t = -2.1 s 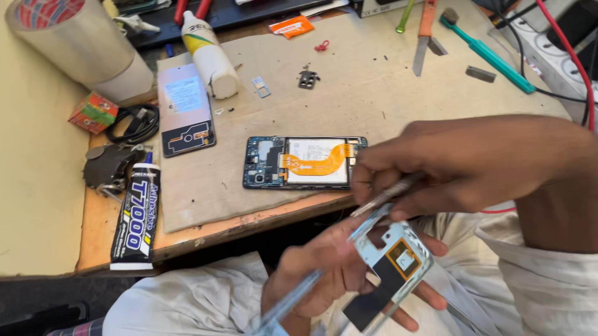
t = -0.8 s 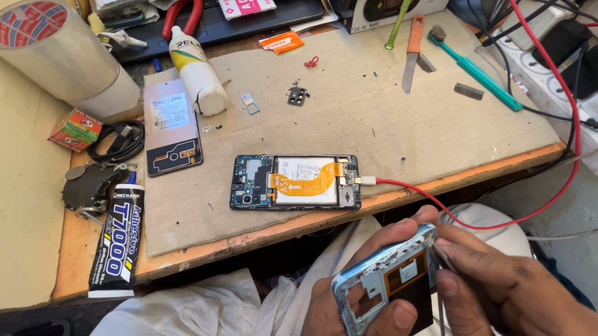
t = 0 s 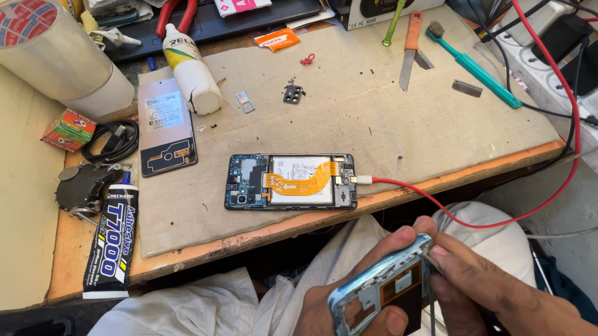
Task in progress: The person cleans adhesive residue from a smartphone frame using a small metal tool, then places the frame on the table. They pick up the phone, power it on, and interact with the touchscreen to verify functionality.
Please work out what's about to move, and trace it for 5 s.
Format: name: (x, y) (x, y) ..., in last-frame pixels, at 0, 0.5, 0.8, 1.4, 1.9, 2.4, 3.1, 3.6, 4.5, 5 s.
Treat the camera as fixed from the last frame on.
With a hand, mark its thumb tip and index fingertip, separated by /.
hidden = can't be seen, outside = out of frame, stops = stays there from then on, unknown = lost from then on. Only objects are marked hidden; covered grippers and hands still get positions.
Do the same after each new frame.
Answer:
light blue phone mid-frame: (383, 289) (392, 312) (397, 315) outside outside outside outside outside outside outside
metal tweezers: (441, 271) (441, 280) (451, 285) (409, 299) outside outside outside outside outside outside
left hand: (403, 296)/(403, 231) (411, 331)/(415, 254) (419, 330)/(415, 252) outside/(387, 278) outside outside outside outside outside outside
right hand: (466, 301)/(441, 258) (446, 290)/(445, 254) (447, 279)/(455, 263) (425, 305)/(419, 291) outside outside outside outside outside outside

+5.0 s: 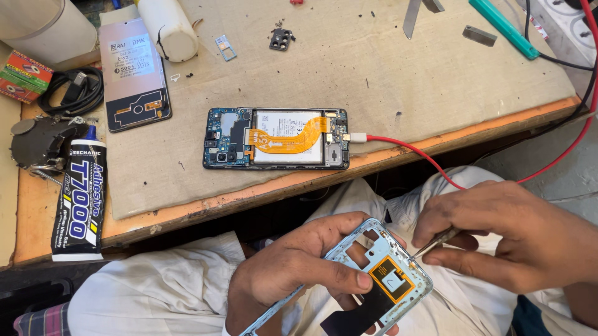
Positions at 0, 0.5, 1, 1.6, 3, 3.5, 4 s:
light blue phone mid-frame: (358, 291) (367, 297) (371, 298) (369, 301) (369, 309) (361, 297) (366, 287)
metal tweezers: (439, 241) (448, 248) (446, 254) (447, 258) (460, 267) (458, 243) (451, 225)
left hand: (365, 284)/(390, 251) (373, 292)/(400, 258) (379, 293)/(402, 264) (372, 294)/(397, 262) (379, 303)/(398, 278) (371, 293)/(390, 253) (378, 283)/(394, 244)
right hand: (432, 263)/(414, 249) (444, 270)/(426, 259) (443, 277)/(430, 265) (438, 280)/(429, 269) (451, 281)/(439, 267) (454, 249)/(446, 241) (448, 231)/(439, 227)

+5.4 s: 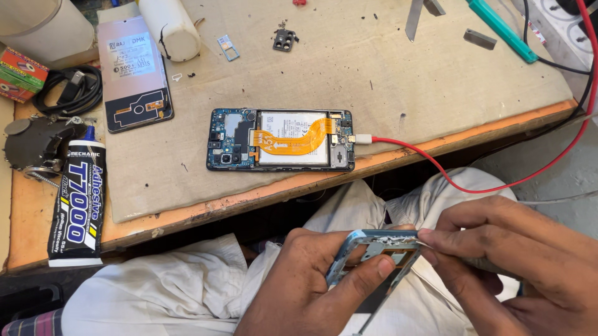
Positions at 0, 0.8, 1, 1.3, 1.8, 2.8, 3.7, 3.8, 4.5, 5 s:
light blue phone mid-frame: (369, 278) (385, 296) (388, 294) (386, 290) (382, 294) (374, 293) (367, 292) (369, 288) (389, 263) (387, 254)
metal tweezers: (448, 254) (482, 280) (487, 281) (483, 279) (482, 284) (468, 283) (460, 288) (457, 291) (424, 262) (411, 255)
left hand: (385, 265)/(390, 261) (400, 288)/(394, 292) (403, 284)/(402, 286) (396, 280)/(395, 288) (395, 287)/(386, 301) (390, 290)/(377, 298) (382, 283)/(387, 285) (384, 279)/(392, 275) (396, 259)/(408, 246) (396, 262)/(402, 221)
right hand: (429, 250)/(432, 237) (459, 281)/(437, 260) (458, 280)/(435, 261) (453, 278)/(433, 253) (444, 276)/(430, 252) (428, 280)/(418, 253) (424, 276)/(427, 257) (421, 278)/(423, 268) (417, 263)/(418, 247) (410, 251)/(412, 253)

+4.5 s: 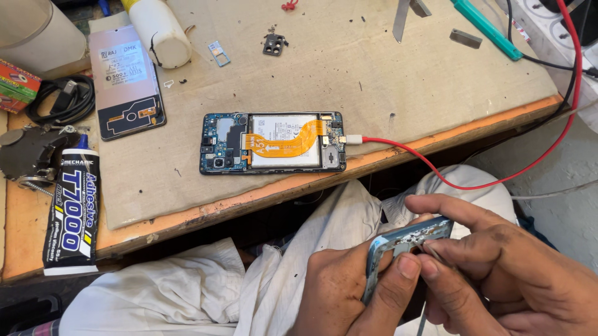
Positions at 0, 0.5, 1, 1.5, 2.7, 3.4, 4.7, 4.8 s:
light blue phone mid-frame: (404, 261) (403, 251) (403, 255) (385, 238) (352, 265) (352, 285) (347, 300) (348, 301)
metal tweezers: (439, 259) (427, 252) (426, 255) (412, 239) (401, 220) (435, 239) (388, 259) (387, 259)
left hand: (412, 256)/(422, 243) (415, 258)/(416, 217) (420, 278)/(415, 231) (393, 248)/(401, 208) (347, 222)/(386, 219) (352, 244)/(382, 255) (357, 269)/(379, 281) (356, 269)/(377, 284)
right hand: (432, 260)/(432, 244) (425, 248)/(427, 249) (422, 255)/(427, 257) (401, 239)/(406, 231) (424, 232)/(418, 205) (433, 258)/(416, 224) (400, 265)/(388, 254) (402, 262)/(388, 256)

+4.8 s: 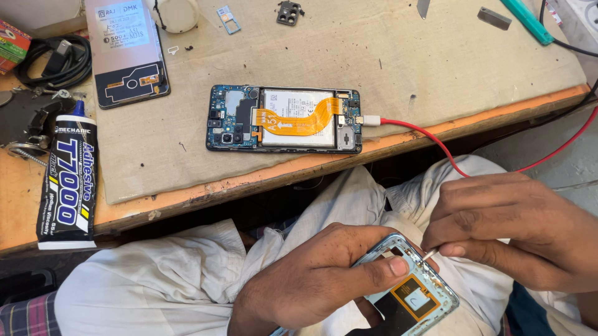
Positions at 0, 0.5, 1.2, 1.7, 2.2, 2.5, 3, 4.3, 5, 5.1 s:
light blue phone mid-frame: (388, 301) (386, 301) (385, 304) (382, 304) (378, 304) (372, 301) (321, 245) (304, 221) (337, 211) (346, 206)
metal tweezers: (432, 253) (429, 254) (425, 259) (418, 257) (414, 258) (431, 251) hidden hidden (398, 186) (395, 192)
left hand: (401, 264)/(421, 281) (400, 264)/(415, 282) (401, 272)/(411, 287) (395, 267)/(409, 284) (386, 266)/(403, 280) (383, 260)/(402, 272) (312, 194)/(335, 181) (289, 166)/(312, 159) (330, 170)/(343, 162) (336, 171)/(343, 155)
right hand: (451, 257)/(433, 250) (440, 260)/(420, 245) (440, 262)/(426, 255) (433, 261)/(422, 254) (425, 260)/(418, 252) (442, 256)/(434, 242) (431, 211)/(426, 201) (409, 185)/(405, 176) (402, 198)/(399, 183) (384, 203)/(384, 187)

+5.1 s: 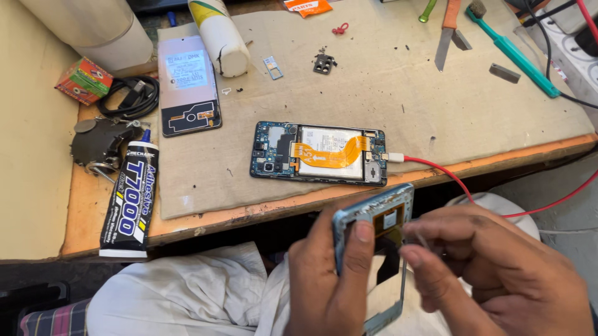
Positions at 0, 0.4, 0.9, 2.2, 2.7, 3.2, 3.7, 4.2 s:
light blue phone mid-frame: (374, 257) (383, 232) (382, 231) (364, 238) (290, 160) (297, 81) (307, 85) (294, 82)
metal tweezers: (425, 243) (401, 246) (402, 246) hidden (455, 95) stops
green screwdriver: (428, 10) (428, 10) (428, 10) (428, 10) (428, 10) outside (416, 68) (416, 68)
small grey metal blade: (462, 41) (462, 41) (462, 41) (462, 41) (462, 41) (462, 41) (445, 38) (432, 36)
orange-handled knife: (448, 30) (448, 30) (448, 30) (448, 30) (448, 30) (448, 30) (436, 8) (432, 14)
left hand: (364, 219)/(370, 201) (358, 244)/(380, 202) (352, 247)/(379, 206) (322, 205)/(343, 183) (284, 85)/(296, 83) (391, 22)/(395, 24) (356, 125)/(361, 64) (341, 116)/(339, 57)
right hand: (415, 257)/(414, 238) (392, 256)/(394, 236) (395, 253)/(392, 235) (444, 168)/(450, 149) (468, 6)/outside outside (433, 33)/(405, 14) (437, 37)/(443, 29)

